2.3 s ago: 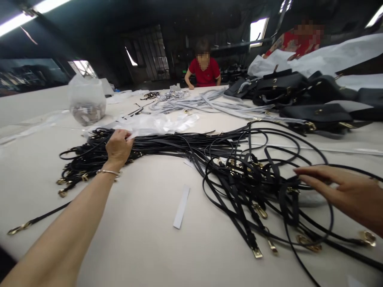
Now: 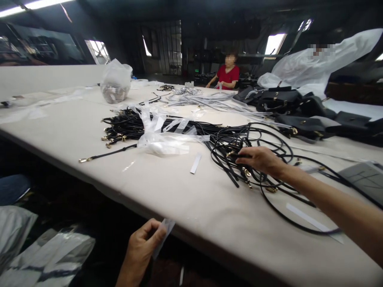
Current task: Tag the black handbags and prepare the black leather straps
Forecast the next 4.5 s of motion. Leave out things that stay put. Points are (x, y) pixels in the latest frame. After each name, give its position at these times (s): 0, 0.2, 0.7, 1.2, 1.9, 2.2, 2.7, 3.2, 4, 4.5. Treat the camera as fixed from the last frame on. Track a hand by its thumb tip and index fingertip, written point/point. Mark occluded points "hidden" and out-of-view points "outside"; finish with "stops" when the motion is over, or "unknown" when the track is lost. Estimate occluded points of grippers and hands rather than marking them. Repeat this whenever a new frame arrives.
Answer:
long clear plastic sleeve: (163, 237) (155, 239) (144, 246) (154, 232) (164, 217) stops
short black strap with gold clasp: (244, 169) (255, 119) (208, 187) (171, 135) hidden hidden hidden hidden hidden hidden
short black strap with gold clasp: hidden hidden hidden hidden hidden (247, 175) (275, 119) (199, 155) hidden hidden
long black leather strap: hidden hidden hidden hidden hidden hidden hidden hidden (241, 166) (265, 137)
left hand: (167, 227)/(162, 238) (160, 224)/(159, 228) (146, 233)/(146, 242) (168, 204)/(170, 214) (168, 202)/(168, 209) (169, 204)/(167, 208) (168, 204)/(167, 209) (168, 205)/(171, 210) (167, 201)/(167, 209) (169, 200)/(168, 205)
right hand: (237, 159)/(238, 160) (247, 116)/(245, 123) (200, 173)/(205, 180) (164, 123)/(169, 129) (240, 159)/(234, 165) (244, 170)/(240, 176) (271, 113)/(270, 119) (194, 156)/(204, 157) (243, 172)/(239, 171) (264, 134)/(259, 134)

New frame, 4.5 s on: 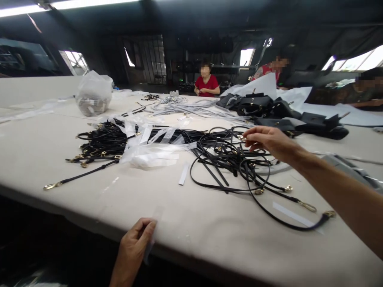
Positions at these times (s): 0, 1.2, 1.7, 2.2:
long black leather strap: (245, 141) (208, 227) (194, 216) (193, 114)
right hand: (244, 139)/(240, 139) (204, 221)/(188, 230) (254, 162)/(249, 165) (277, 126)/(270, 131)

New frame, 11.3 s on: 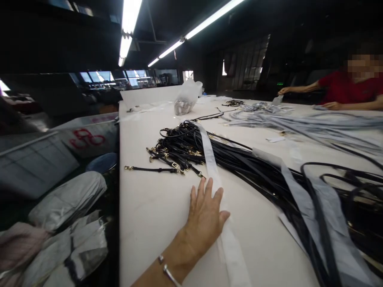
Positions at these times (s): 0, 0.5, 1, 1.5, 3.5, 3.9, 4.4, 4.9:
bundle of long black straps: (251, 167) (248, 166) (315, 212) (309, 199) stops
pile of short black buckle straps: (177, 151) (177, 151) (177, 157) (190, 176) (213, 239) stops
left hand: (225, 214)/(222, 191) (243, 223)/(240, 197) (179, 159)/(175, 150) (202, 204)/(201, 187) unknown

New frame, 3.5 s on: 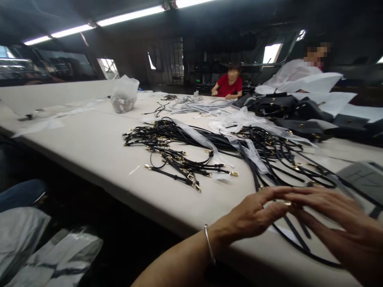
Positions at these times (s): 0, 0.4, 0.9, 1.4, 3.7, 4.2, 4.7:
bundle of long black straps: (212, 140) (212, 140) (212, 140) (212, 140) (212, 140) (197, 138) (220, 143)
black strap with gold buckle: (288, 205) (221, 200) (225, 185) (219, 190) (161, 174) stops
left hand: (282, 203)/(289, 188) (220, 189)/(227, 180) (214, 184)/(214, 184) (197, 189)/(199, 184) (165, 174)/(166, 172) stops
right hand: (281, 205)/(275, 195) (219, 191)/(217, 190) (216, 166)/(214, 169) (263, 207)/(260, 198) unknown

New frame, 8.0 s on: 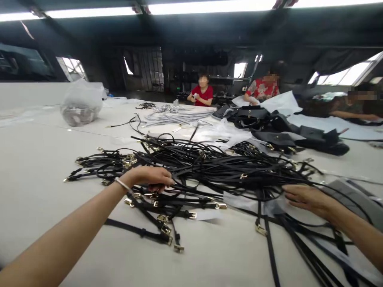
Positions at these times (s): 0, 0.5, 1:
black strap with gold buckle: (165, 185) (150, 229) outside
right hand: (283, 181)/(277, 185) (267, 196)/(256, 195) unknown

